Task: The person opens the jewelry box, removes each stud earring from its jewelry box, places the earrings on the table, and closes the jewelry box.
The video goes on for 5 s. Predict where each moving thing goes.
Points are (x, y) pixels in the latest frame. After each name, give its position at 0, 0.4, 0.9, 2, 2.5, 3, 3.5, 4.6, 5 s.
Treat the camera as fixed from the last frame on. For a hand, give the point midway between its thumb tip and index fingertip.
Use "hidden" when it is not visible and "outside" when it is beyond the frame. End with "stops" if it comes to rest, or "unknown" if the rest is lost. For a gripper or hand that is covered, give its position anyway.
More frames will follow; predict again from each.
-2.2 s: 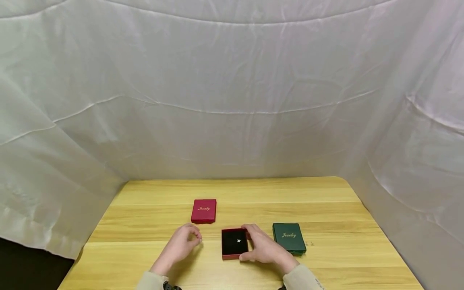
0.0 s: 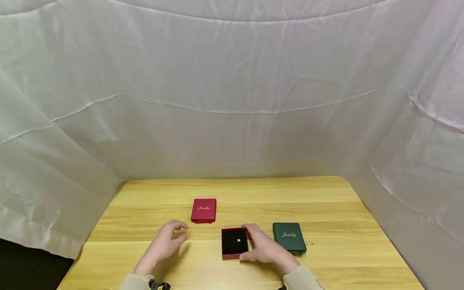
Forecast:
small silver star stud earring: (239, 240) (239, 240) (239, 240) (239, 240) (239, 241) (238, 242) (234, 242) (183, 234) (171, 235)
left hand: (190, 232) (217, 233) (234, 237) (240, 241) (240, 242) (239, 243) (234, 242) (185, 232) (172, 234)

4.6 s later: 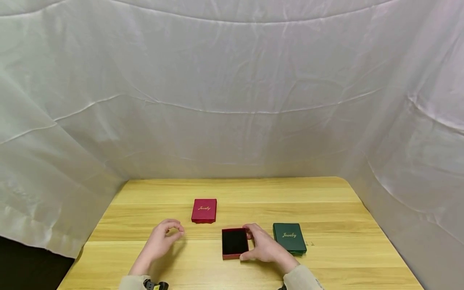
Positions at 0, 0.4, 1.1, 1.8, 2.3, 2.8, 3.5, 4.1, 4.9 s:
small silver star stud earring: (183, 234) (172, 234) (170, 240) stops
left hand: (186, 232) (172, 234) (170, 240) (171, 239) (172, 234) (181, 221) (203, 210) (205, 210) (206, 212)

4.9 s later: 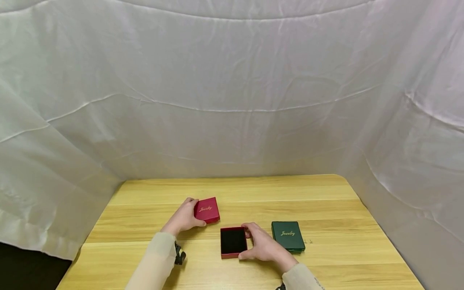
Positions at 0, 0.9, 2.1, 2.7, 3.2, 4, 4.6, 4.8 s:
red jewelry box lid: (207, 210) (217, 218) (230, 233) (232, 237) stops
red jewelry box base with black insert: (233, 242) (234, 242) (233, 254) stops
left hand: (204, 212) (213, 218) (226, 233) (226, 237) (225, 238) (227, 240) stops

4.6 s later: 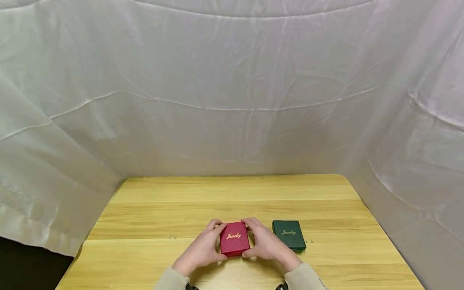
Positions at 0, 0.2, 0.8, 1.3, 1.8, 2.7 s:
red jewelry box lid: (235, 238) (235, 238) (234, 240) (234, 241) (231, 242) (203, 239)
red jewelry box base with black insert: (236, 255) (236, 255) (236, 256) (236, 257) (231, 258) (203, 255)
left hand: (228, 239) (229, 240) (230, 243) (229, 243) (224, 242) (197, 238)
right hand: (243, 237) (243, 237) (242, 241) (243, 241) (239, 241) (213, 240)

